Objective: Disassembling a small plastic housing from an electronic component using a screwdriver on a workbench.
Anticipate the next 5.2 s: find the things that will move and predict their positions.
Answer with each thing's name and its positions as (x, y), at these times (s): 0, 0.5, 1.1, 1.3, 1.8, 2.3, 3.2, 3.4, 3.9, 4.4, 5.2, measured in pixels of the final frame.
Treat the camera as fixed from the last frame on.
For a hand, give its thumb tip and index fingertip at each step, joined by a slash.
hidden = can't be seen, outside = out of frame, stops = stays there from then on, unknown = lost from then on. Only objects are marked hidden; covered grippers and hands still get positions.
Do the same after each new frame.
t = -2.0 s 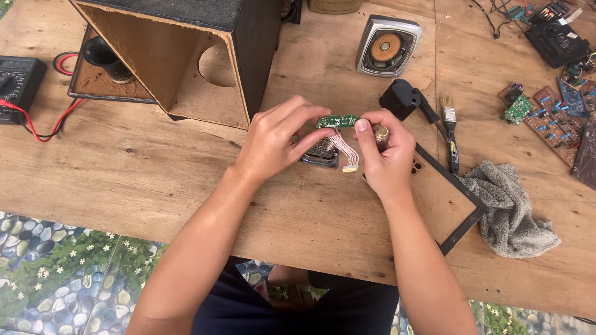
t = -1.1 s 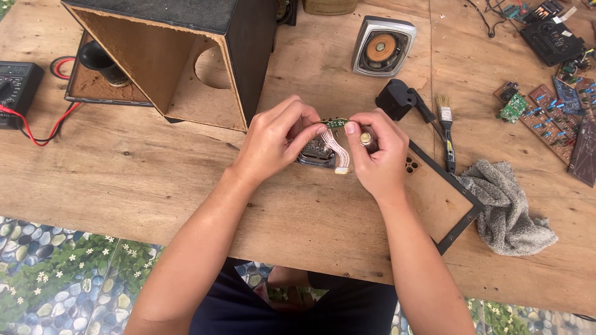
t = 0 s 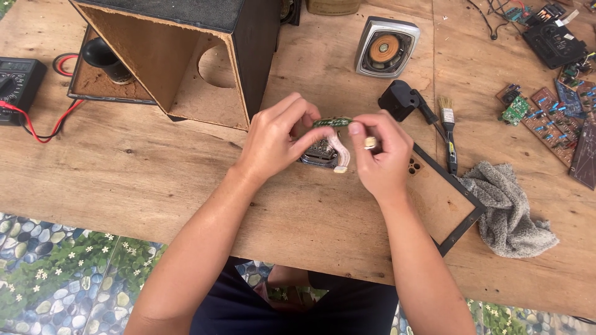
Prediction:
small green circuit board with ribbon cable: (332, 123) (338, 124) (332, 129) (331, 130) (331, 131) (332, 131) (334, 130) (332, 131) stops
clear-handled screwdriver with brass cap: (372, 143) (364, 141) (359, 150) stops
left hand: (335, 132)/(317, 123) (328, 126)/(323, 125) (328, 130)/(330, 123) (333, 141)/(331, 126) (330, 134)/(330, 127) (330, 135)/(332, 126) (330, 135)/(331, 129) stops
right hand: (355, 121)/(350, 125) (342, 128)/(341, 116) (336, 135)/(335, 123) (339, 132)/(334, 123) (339, 135)/(333, 125) (338, 132)/(335, 125) (337, 134)/(333, 129) (336, 134)/(333, 127) (333, 141)/(334, 133) stops

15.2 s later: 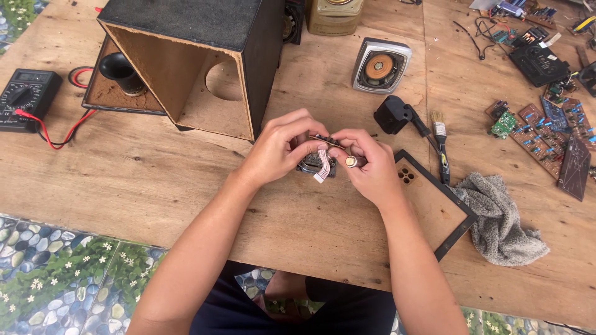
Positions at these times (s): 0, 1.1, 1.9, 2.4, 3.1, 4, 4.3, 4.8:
clear-handled screwdriver with brass cap: (355, 161) (359, 160) (357, 159) (359, 157) (358, 158) (358, 159) (364, 160) (373, 154)
left hand: (326, 143)/(330, 135) (326, 145)/(328, 137) (327, 143)/(323, 139) (325, 144)/(325, 136) (325, 143)/(332, 135) (326, 144)/(326, 138) (325, 137)/(327, 128) (324, 141)/(327, 113)
right hand: (331, 147)/(328, 135) (334, 145)/(338, 138) (337, 145)/(336, 131) (335, 145)/(333, 137) (335, 149)/(335, 140) (334, 148)/(334, 139) (338, 145)/(340, 126) (351, 138)/(349, 126)

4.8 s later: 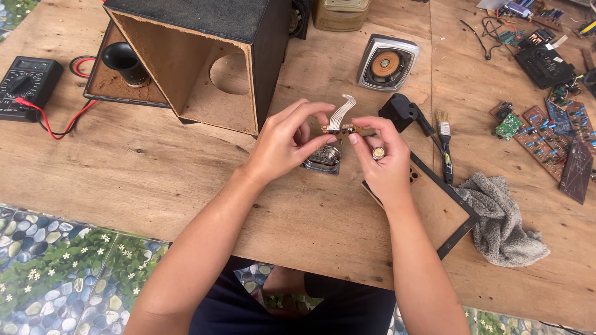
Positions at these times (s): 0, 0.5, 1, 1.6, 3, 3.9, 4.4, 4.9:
small green circuit board with ribbon cable: (341, 129) (340, 128) (338, 125) (338, 135) (328, 154) stops
clear-handled screwdriver with brass cap: (379, 153) (374, 155) (374, 150) (361, 140) (364, 141) (354, 141) (346, 146) (346, 147)
left hand: (330, 138)/(335, 110) (324, 133)/(329, 112) (328, 132)/(328, 118) (330, 129)/(325, 130) (328, 158)/(321, 157) (333, 160)/(326, 159) (329, 156)/(321, 156) (322, 158)/(319, 153)
right hand: (356, 136)/(355, 123) (347, 136)/(350, 123) (354, 130)/(355, 114) (347, 138)/(349, 135) (355, 133)/(351, 138) (355, 147)/(352, 143) (342, 152)/(336, 144) (344, 153)/(333, 142)

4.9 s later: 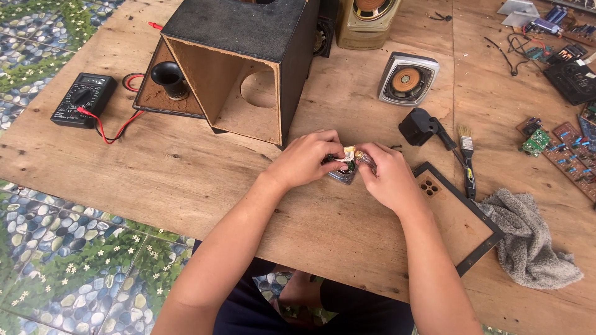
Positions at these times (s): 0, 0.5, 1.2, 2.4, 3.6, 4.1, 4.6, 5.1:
small green circuit board with ribbon cable: (345, 165) (340, 165) (341, 158) (342, 137) (352, 139) stops
clear-handled screwdriver with brass cap: (365, 158) (366, 161) (359, 164) (425, 151) (389, 144) (439, 131) (421, 124) (402, 144)
small chrome plastic housing: (341, 174) (336, 170) (337, 175) (341, 166) (340, 164) stops
black plastic block: (417, 126) (417, 126) (417, 126) (417, 126) (417, 126) (417, 126) (413, 126) (367, 136)
left hand: (341, 168)/(339, 163) (344, 187)/(341, 162) (347, 171)/(339, 162) (350, 143)/(339, 148) (343, 182)/(351, 155) (343, 182)/(349, 156) (352, 180)/(354, 145) (358, 161)/(347, 98)
right hand: (363, 164)/(352, 153) (359, 165)/(351, 147) (352, 170)/(347, 155) (414, 141)/(411, 144) (374, 142)/(378, 142) (421, 132)/(413, 129) (406, 132)/(437, 114) (381, 144)/(396, 125)

